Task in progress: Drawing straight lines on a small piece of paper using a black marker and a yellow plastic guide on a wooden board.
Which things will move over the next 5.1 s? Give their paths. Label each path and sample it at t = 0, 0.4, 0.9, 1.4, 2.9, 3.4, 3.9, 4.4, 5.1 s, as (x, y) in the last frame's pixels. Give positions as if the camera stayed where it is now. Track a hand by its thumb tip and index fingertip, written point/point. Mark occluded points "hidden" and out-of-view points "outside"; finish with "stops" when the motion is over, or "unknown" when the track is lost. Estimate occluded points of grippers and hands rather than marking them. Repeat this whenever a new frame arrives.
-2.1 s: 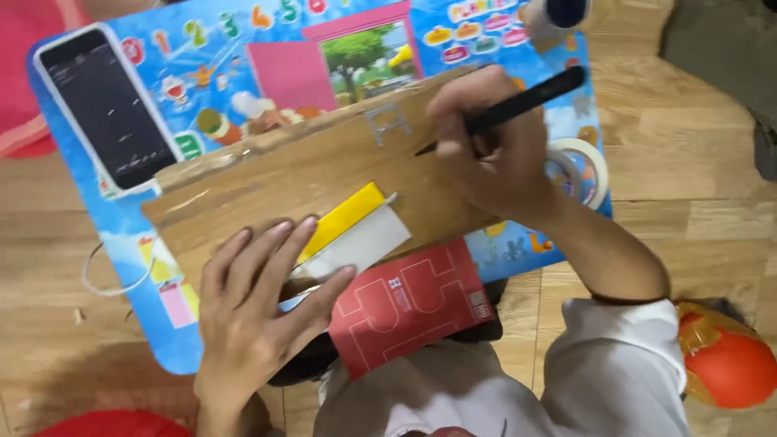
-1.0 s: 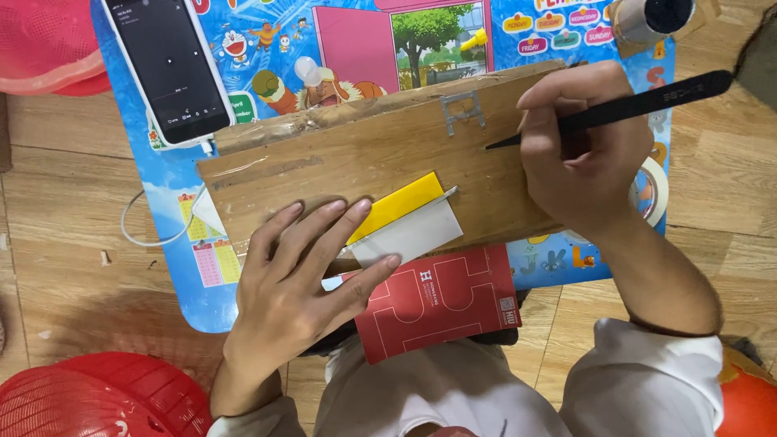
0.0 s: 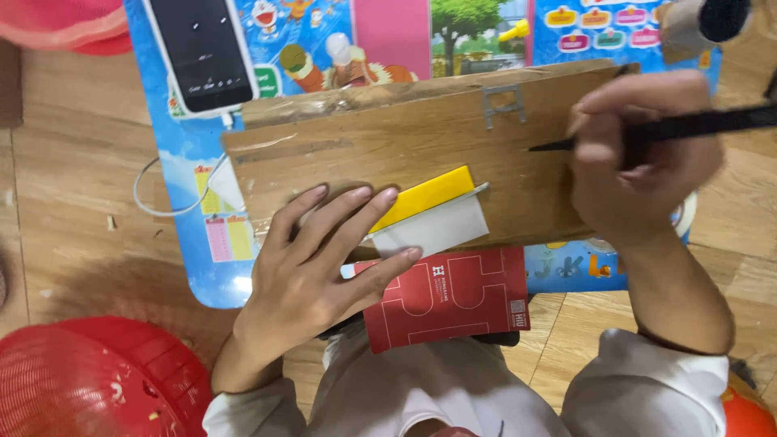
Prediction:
black tweezers: (662, 129) (548, 226) (505, 224) (506, 226) (502, 227) (499, 227) stops
left hand: (396, 255)/(419, 247) (411, 248)/(407, 231) (381, 243)/(401, 235) (381, 243)/(403, 232) (386, 251)/(402, 237) (352, 266)/(364, 245) (338, 241)/(359, 213) stops
right hand: (604, 104)/(595, 115) (462, 222)/(469, 242) (432, 218)/(433, 221) (433, 221)/(435, 224) (429, 220)/(432, 224) (429, 218)/(430, 224) (427, 221)/(429, 227) (427, 227)/(428, 228) (426, 221)/(428, 227)

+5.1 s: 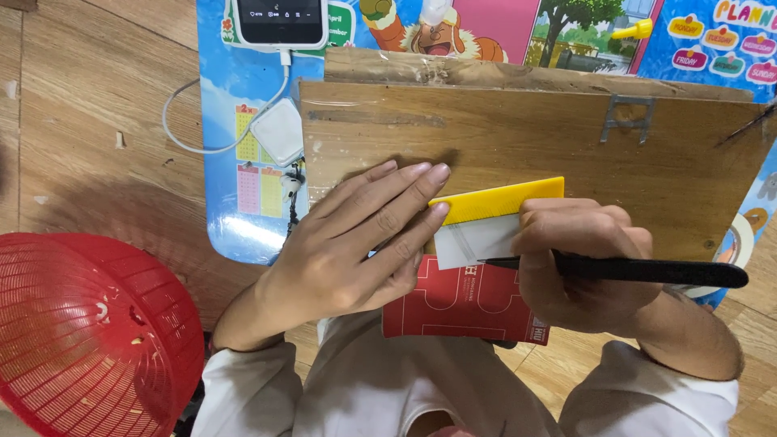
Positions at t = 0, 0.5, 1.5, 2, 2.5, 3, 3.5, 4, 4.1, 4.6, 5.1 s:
black tweezers: (613, 268) (613, 269) (613, 269) (614, 269) (615, 269) (640, 270) (645, 260) (642, 258) (642, 258) (625, 263) (601, 274)
left hand: (413, 235)/(445, 204) (410, 232)/(449, 207) (406, 239)/(458, 215) (417, 231)/(460, 215) (418, 235)/(460, 216) (422, 238)/(461, 214) (413, 244)/(458, 215) (400, 245)/(445, 201) (402, 246)/(445, 201) (403, 250)/(445, 203) (397, 239)/(451, 215)
right hand: (523, 234)/(525, 242) (524, 236)/(525, 242) (525, 234)/(525, 239) (524, 233)/(527, 242) (525, 234)/(526, 240) (541, 233)/(547, 261) (541, 227)/(543, 244) (542, 221)/(543, 246) (542, 216)/(548, 231) (535, 221)/(538, 228) (514, 235)/(510, 236)

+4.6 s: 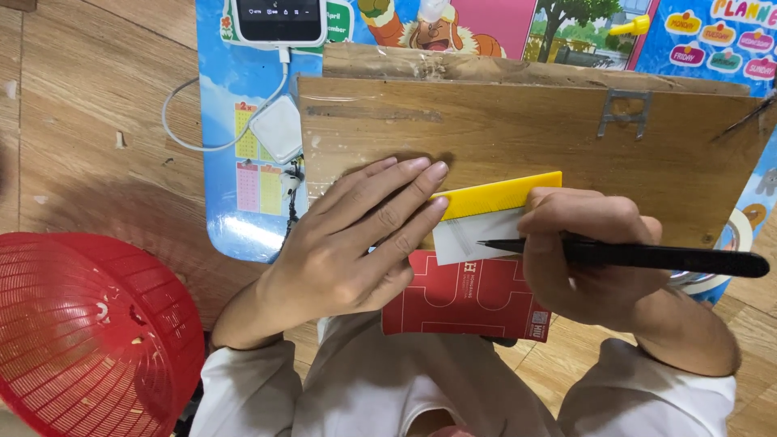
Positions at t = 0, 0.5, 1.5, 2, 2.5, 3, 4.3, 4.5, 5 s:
black tweezers: (624, 255) (600, 267) (605, 265) (589, 269) stops
left hand: (403, 244)/(444, 197) (396, 233)/(450, 209) (412, 226)/(465, 212) (407, 243)/(455, 204) (411, 248)/(453, 204) (420, 263)/(453, 204) (414, 258)/(455, 204) (413, 259)/(453, 204) (414, 234)/(458, 208)
right hand: (534, 214)/(537, 221) (513, 229)/(509, 230) (516, 231)/(521, 226) (506, 230)/(504, 223) stops

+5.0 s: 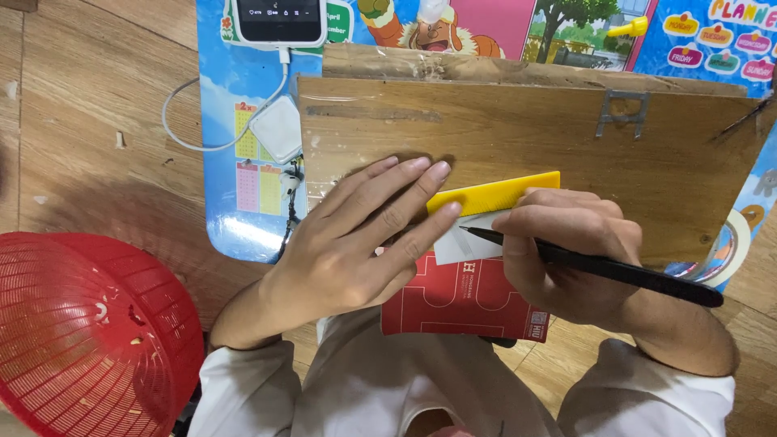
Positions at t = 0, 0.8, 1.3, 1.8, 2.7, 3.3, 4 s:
black tweezers: (592, 262) (616, 251) (616, 250) (617, 250) (611, 247) stops
left hand: (413, 231)/(457, 205) (422, 229)/(459, 208) (423, 229)/(460, 209) (416, 247)/(451, 198) (430, 236)/(457, 214) (433, 228)/(457, 220) (425, 235)/(458, 216)
right hand: (508, 225)/(505, 222) (527, 206)/(532, 211) (527, 204)/(534, 211) (531, 206)/(535, 214) (528, 216)/(534, 208) (527, 215)/(535, 209) (532, 210)/(538, 206)

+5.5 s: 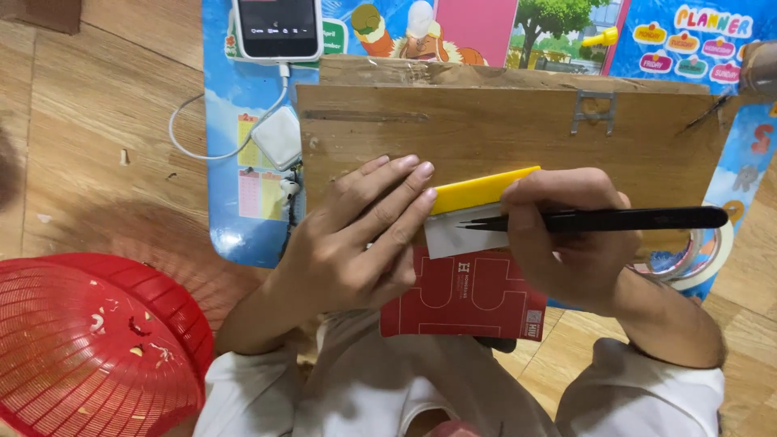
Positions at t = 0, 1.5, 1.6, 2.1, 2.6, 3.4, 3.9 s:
black tweezers: (592, 221) (578, 206) (580, 202) (585, 200) (579, 198) (693, 233) outside
left hand: (406, 245)/(433, 192) (397, 248)/(391, 236) (381, 252)/(384, 238) (387, 268)/(374, 260) (392, 275)/(394, 246) (434, 273)/(437, 221) (459, 284)/(452, 227)
right hand: (521, 199)/(521, 198) (518, 190)/(516, 188) (519, 183)/(522, 186) (526, 178)/(526, 181) (522, 181)/(521, 186) (666, 190)/(658, 209) outside

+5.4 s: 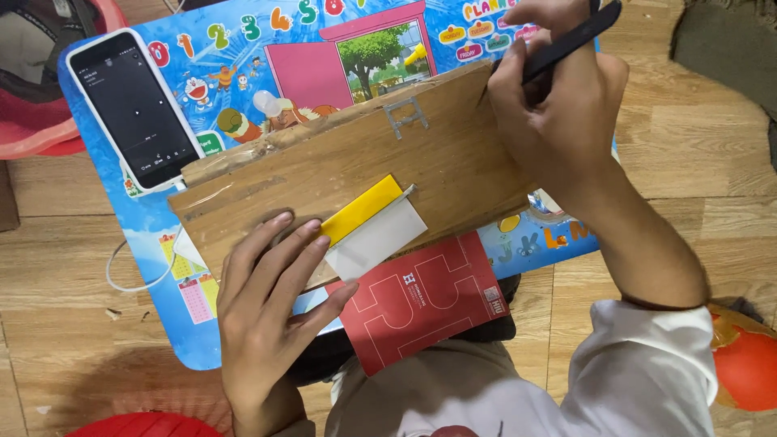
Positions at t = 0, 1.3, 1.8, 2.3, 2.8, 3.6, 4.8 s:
black tweezers: (555, 51) (518, 23) (518, 23) (529, 25) (537, 61) (443, 285) (472, 227)
right hand: (519, 44)/(509, 27) (501, 11)/(500, 24) (501, 8)/(507, 30) outside/(535, 48) (453, 65)/(445, 61) (420, 269)/(387, 272) (424, 235)/(417, 230)

